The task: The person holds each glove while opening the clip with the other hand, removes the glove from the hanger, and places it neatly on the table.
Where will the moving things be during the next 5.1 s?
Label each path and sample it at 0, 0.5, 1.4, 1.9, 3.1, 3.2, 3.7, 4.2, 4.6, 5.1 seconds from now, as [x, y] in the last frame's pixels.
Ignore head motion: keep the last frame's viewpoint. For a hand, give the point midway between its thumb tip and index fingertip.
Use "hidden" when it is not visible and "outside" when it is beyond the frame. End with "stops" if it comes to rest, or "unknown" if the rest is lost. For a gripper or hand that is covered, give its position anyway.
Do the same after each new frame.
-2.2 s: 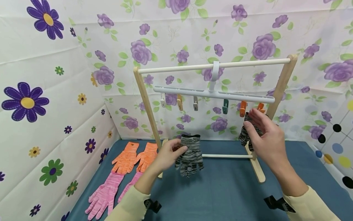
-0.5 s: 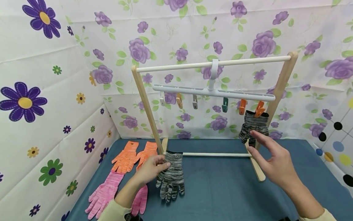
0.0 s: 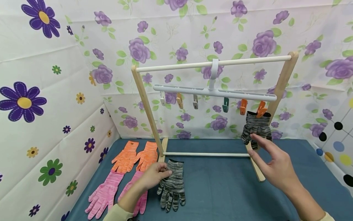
black and gray knit glove: [173, 184] [173, 187] [173, 189] [173, 189] [169, 175] stops
left hand: [169, 170] [168, 173] [166, 176] [166, 172] [180, 155] [183, 153] [197, 145] [212, 138] [222, 134] [234, 127]

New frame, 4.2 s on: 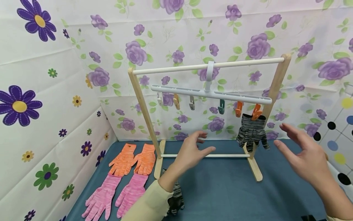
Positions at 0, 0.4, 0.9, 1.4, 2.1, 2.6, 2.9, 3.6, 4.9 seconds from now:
black and gray knit glove: [252, 131] [252, 131] [252, 131] [255, 131] [255, 137] [255, 140] [254, 141] [251, 144] [234, 151]
left hand: [209, 139] [218, 135] [230, 127] [243, 122] [245, 130] [244, 133] [244, 134] [242, 137] [225, 144]
right hand: [273, 131] [269, 126] [265, 118] [262, 115] [254, 114] [253, 115] [253, 116] [255, 115] [258, 112]

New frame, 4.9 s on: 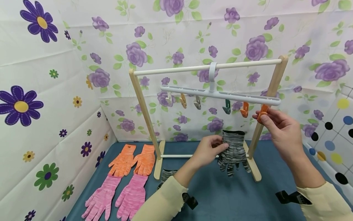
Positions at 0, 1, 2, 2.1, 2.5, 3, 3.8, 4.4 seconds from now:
black and gray knit glove: [233, 151] [221, 157] [210, 167] [210, 168] [207, 173] [204, 181] [200, 187] [201, 190]
left hand: [224, 144] [212, 148] [202, 156] [202, 157] [199, 162] [195, 170] [190, 175] [192, 176]
right hand: [257, 112] [259, 117] [255, 133] [254, 134] [252, 141] [250, 148] [248, 160] [250, 164]

